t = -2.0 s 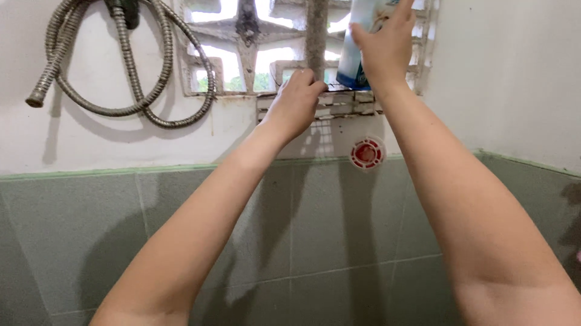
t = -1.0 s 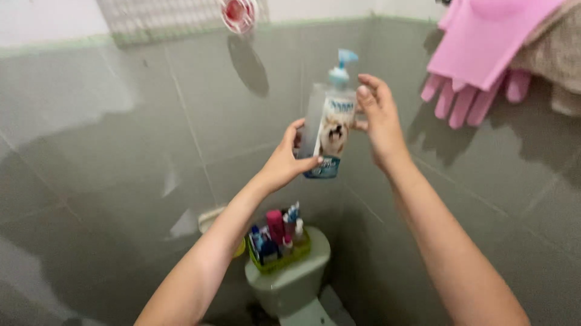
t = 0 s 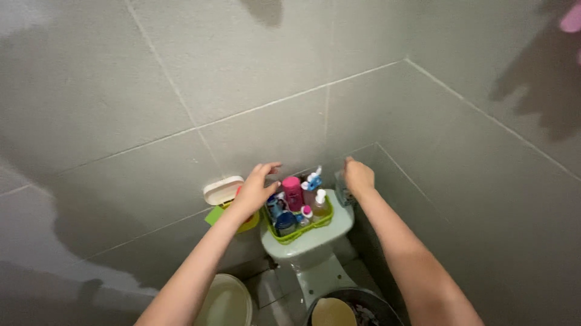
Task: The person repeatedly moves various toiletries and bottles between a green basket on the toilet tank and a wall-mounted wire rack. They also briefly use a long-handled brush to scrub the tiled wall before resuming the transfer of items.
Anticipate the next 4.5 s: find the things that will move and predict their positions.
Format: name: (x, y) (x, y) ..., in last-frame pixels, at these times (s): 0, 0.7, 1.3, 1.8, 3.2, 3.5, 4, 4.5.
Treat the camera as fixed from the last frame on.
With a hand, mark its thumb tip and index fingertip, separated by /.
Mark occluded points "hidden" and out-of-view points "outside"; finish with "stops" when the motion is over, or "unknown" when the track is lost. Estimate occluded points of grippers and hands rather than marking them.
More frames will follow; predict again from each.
left hand: (278, 185)/(280, 165) (267, 172)/(271, 156) (274, 173)/(278, 159) (263, 171)/(268, 158) unknown
right hand: (345, 169)/(349, 165) (337, 173)/(345, 167) (342, 173)/(351, 161) (342, 164)/(346, 147) outside outside outside (304, 163)/(300, 152)

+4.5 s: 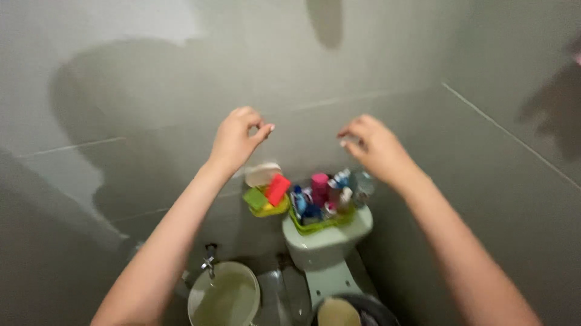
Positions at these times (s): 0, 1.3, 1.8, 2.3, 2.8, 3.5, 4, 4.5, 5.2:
white long-handled scrub brush: hidden hidden outside outside (425, 262) (304, 44) outside outside (181, 5)
left hand: (273, 127)/(260, 130) outside outside (402, 311)/(404, 310) (422, 263)/(421, 271) (250, 129)/(253, 117) (88, 134)/(95, 117) (96, 142)/(104, 126) (96, 147)/(106, 130)
right hand: (345, 147)/(342, 137) outside outside outside (425, 277)/(419, 252) (314, 85)/(308, 53) outside (219, 7)/outside (207, 45)/(211, 8)

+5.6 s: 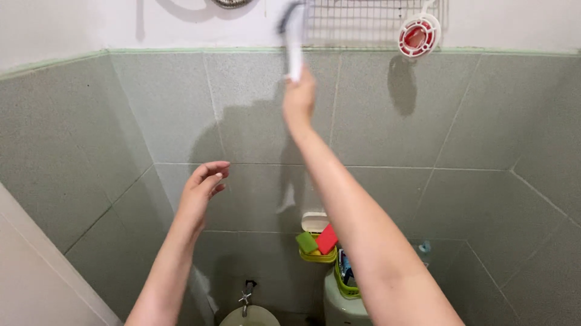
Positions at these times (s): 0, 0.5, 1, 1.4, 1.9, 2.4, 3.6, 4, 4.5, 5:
white long-handled scrub brush: (294, 53) (372, 57) (279, 56) (344, 58) (328, 56) (313, 56) (457, 87) (479, 38) outside outside
left hand: (218, 175)/(226, 165) (215, 179)/(224, 170) (214, 178)/(224, 168) (202, 151)/(210, 142) (187, 146)/(195, 135) (166, 158)/(176, 148) (217, 166)/(227, 157) (240, 159)/(250, 152) (241, 139)/(250, 131) (276, 93)/(286, 87)
right hand: (290, 75)/(303, 61) (361, 62)/(363, 55) (280, 78)/(285, 63) (343, 75)/(346, 63) (338, 73)/(344, 61) (307, 74)/(313, 60) (443, 105)/(459, 89) (474, 56)/(481, 46) (515, 15)/outside outside

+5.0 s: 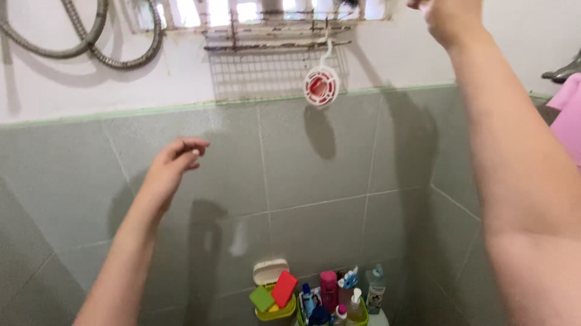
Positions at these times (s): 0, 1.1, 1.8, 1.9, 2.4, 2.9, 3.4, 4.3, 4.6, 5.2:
white long-handled scrub brush: (352, 4) (385, 54) (406, 102) (400, 105) (463, 168) outside outside outside outside outside
left hand: (195, 154)/(205, 146) (221, 132)/(232, 128) (262, 159)/(272, 156) (269, 164)/(278, 162) (305, 185)/(314, 184) (420, 287)/(429, 290) outside outside outside outside
right hand: (420, 6)/(413, 6) (407, 65)/(406, 55) (424, 114)/(425, 112) (421, 119)/(423, 116) (468, 181)/(475, 170) outside outside outside outside outside

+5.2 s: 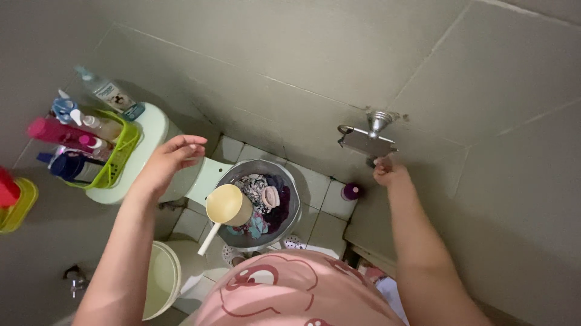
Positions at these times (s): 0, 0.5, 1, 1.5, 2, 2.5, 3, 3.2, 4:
white long-handled scrub brush: (378, 162) (372, 157) (362, 156) (362, 156) hidden hidden hidden hidden hidden
dark blue Nizoral shampoo bottle: (75, 168) (75, 168) (75, 168) (75, 168) (75, 168) (75, 168) (32, 181) outside (171, 208)
left hand: (193, 147)/(204, 142) (192, 150)/(202, 145) (171, 153)/(179, 153) (62, 212)/(75, 220) (8, 241)/(23, 240) (28, 233)/(40, 225) (32, 232)/(39, 221) (42, 211)/outside (169, 207)/(174, 206)
right hand: (390, 150)/(385, 156) (383, 155)/(381, 157) (337, 161)/(335, 164) (207, 149)/(207, 150) (118, 157)/(116, 155) (59, 185)/(32, 180) (23, 181)/(4, 172) outside (231, 187)/(231, 190)

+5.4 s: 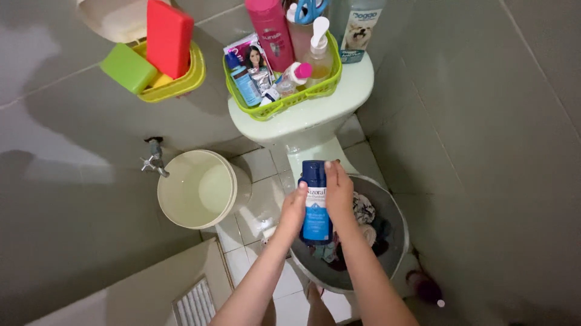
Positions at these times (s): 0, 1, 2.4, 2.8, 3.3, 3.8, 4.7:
dark blue Nizoral shampoo bottle: (315, 203) (282, 197) (323, 226) (324, 227) (309, 218) (324, 212) (331, 203)
left hand: (303, 184)/(313, 193) (280, 187)/(281, 183) (275, 204)/(289, 202) (296, 219)/(300, 197) (279, 185)/(296, 177) (310, 199)/(314, 191) (334, 190)/(332, 185)
right hand: (326, 163)/(326, 162) (321, 181)/(312, 181) (338, 255)/(334, 244) (321, 274)/(331, 243) (309, 260)/(313, 226) (317, 220)/(330, 202) (332, 206)/(338, 193)

